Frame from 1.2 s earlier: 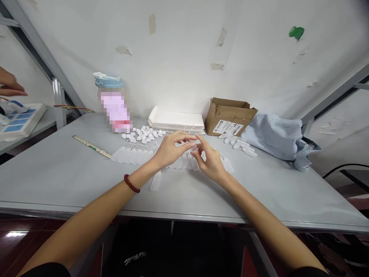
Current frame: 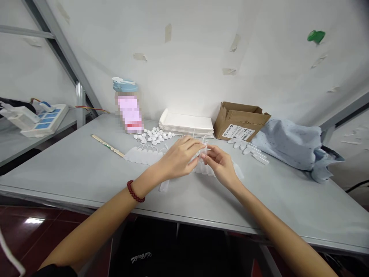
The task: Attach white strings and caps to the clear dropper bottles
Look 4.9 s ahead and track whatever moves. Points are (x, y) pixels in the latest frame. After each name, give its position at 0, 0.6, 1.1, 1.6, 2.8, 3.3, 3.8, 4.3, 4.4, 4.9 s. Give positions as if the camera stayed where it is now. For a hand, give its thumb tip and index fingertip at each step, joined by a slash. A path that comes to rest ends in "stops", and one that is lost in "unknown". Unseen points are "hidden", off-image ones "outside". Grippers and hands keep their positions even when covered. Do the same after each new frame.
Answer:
clear dropper bottle: (201, 156) (185, 169) (175, 176) (172, 182) stops
white cap with string: (205, 146) (188, 158) (177, 164) (175, 171) stops
paper-wrapped chopsticks: (108, 146) (108, 146) (108, 146) (108, 146) (108, 146) (108, 146) (106, 144) (118, 133) (123, 133) (123, 133)
left hand: (198, 158)/(208, 149) (186, 178)/(191, 162) (178, 185)/(181, 168) (173, 190)/(177, 173) (171, 193)/(176, 174) (164, 170)/(164, 163) (117, 150)/(103, 140) (115, 140)/(104, 130) (123, 132)/(116, 122) (203, 137)/(205, 138)
right hand: (201, 155)/(202, 147) (182, 173)/(188, 165) (178, 185)/(177, 170) (178, 188)/(176, 175) (177, 190)/(176, 178) (179, 188)/(176, 176) (184, 179)/(181, 171) (188, 172)/(186, 166) (196, 163)/(194, 158) (248, 147)/(242, 143)

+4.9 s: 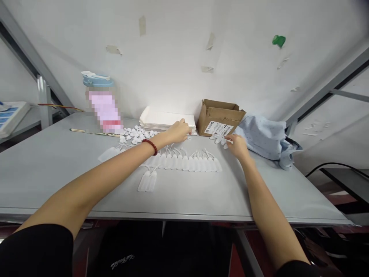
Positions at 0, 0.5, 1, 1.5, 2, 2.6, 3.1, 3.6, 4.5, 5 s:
clear dropper bottle: hidden (227, 145) (224, 144) (186, 147) (186, 148) (186, 151) (184, 154) (166, 176) (160, 182) (159, 183)
white cap with string: hidden (194, 132) (183, 123) (176, 140) (179, 139) (185, 142) (186, 144) (169, 165) (162, 172) (162, 173)
left hand: (185, 134)/(189, 135) (188, 134)/(188, 140) (185, 123)/(185, 124) (183, 142)/(182, 140) (183, 143)/(184, 146) (186, 148)/(186, 147) (185, 163)/(187, 144) (167, 184)/(173, 166) (162, 193)/(165, 173) (162, 194)/(165, 174)
right hand: (229, 142)/(224, 139) (233, 147)/(223, 144) (230, 147)/(220, 143) (190, 151)/(187, 141) (187, 153)/(185, 141) (184, 152)/(185, 144) (185, 151)/(184, 147) (169, 176)/(168, 172) (165, 184)/(165, 181) (165, 184)/(166, 183)

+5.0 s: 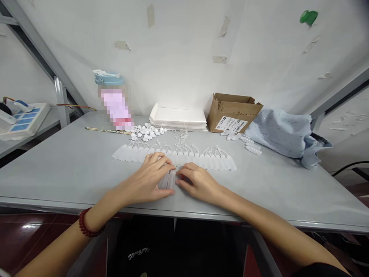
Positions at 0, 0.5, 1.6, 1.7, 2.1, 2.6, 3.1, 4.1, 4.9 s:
left hand: (174, 191)/(176, 171) (174, 192)/(176, 171) (174, 192)/(176, 171) (174, 192)/(176, 172) (176, 188)/(177, 166) (177, 191)/(180, 170) (177, 192)/(178, 175) (170, 190)/(172, 175) (170, 191)/(170, 176)
right hand: (178, 182)/(178, 181) (178, 182)/(178, 180) (178, 182)/(179, 180) (178, 182)/(179, 180) (182, 177)/(177, 175) (188, 170)/(182, 168) (188, 170)/(182, 169) (189, 166)/(184, 166) (205, 149)/(201, 148)

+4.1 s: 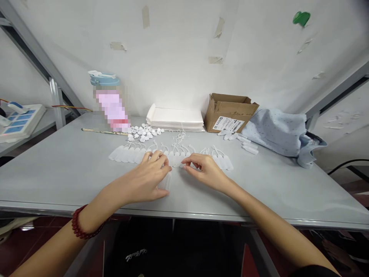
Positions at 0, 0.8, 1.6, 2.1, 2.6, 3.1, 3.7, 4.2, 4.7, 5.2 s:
clear dropper bottle: hidden hidden hidden hidden hidden (235, 136) (232, 132) (193, 143) (193, 145) (195, 145)
white cap with string: hidden hidden hidden hidden hidden (170, 128) (170, 124) (185, 132) (189, 135) (193, 136)
left hand: (167, 191)/(168, 176) (166, 191)/(166, 176) (167, 129)/(169, 131) (170, 131)/(170, 135) unknown
right hand: (186, 167)/(180, 166) (201, 149)/(197, 148) (242, 140)/(236, 136) (242, 142)/(233, 136) (241, 144)/(231, 137) (242, 141)/(233, 137) (230, 135)/(227, 129) (194, 148)/(192, 143) (191, 151)/(191, 140) (190, 148)/(191, 140)

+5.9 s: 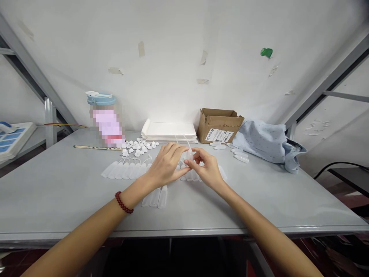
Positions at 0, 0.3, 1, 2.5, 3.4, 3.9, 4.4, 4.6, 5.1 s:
clear dropper bottle: (189, 158) (189, 160) (185, 170) (169, 196) stops
white cap with string: (189, 145) (191, 148) (185, 157) (171, 185) stops
white cap with string: hidden hidden hidden hidden hidden (177, 147) (174, 142) stops
left hand: (189, 165)/(190, 151) (190, 165)/(191, 155) (187, 177)/(186, 164) (172, 208)/(171, 189) (173, 152)/(169, 156) (173, 150)/(174, 151) (172, 141)/(173, 143) stops
right hand: (186, 160)/(188, 152) (185, 159)/(191, 154) (187, 162)/(185, 166) (174, 194)/(173, 196) (192, 162)/(190, 164) (227, 147)/(222, 144) (228, 151)/(219, 147) stops

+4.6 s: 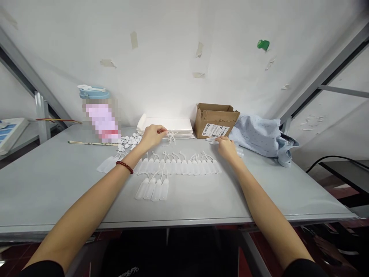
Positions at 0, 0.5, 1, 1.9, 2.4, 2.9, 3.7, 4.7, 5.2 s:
clear dropper bottle: hidden (216, 144) (216, 144) (192, 144) (191, 146) (192, 146) (193, 151) (180, 166) (173, 186)
white cap with string: (170, 135) (169, 134) (171, 136) (186, 140) (188, 140) (189, 142) (194, 140) (181, 154) (174, 175)
left hand: (167, 133)/(168, 135) (166, 134)/(168, 137) (168, 135)/(169, 138) (186, 142)/(186, 143) (188, 141)/(189, 143) (189, 144)/(189, 146) (192, 157)/(195, 147) (177, 173)/(180, 158) (174, 193)/(175, 177)
right hand: (224, 147)/(215, 141) (222, 146)/(215, 142) (221, 147)/(215, 142) (192, 151)/(192, 140) (190, 152)/(188, 140) (190, 150)/(189, 145) (188, 150)/(196, 147) (180, 161)/(177, 163) (170, 182)/(177, 190)

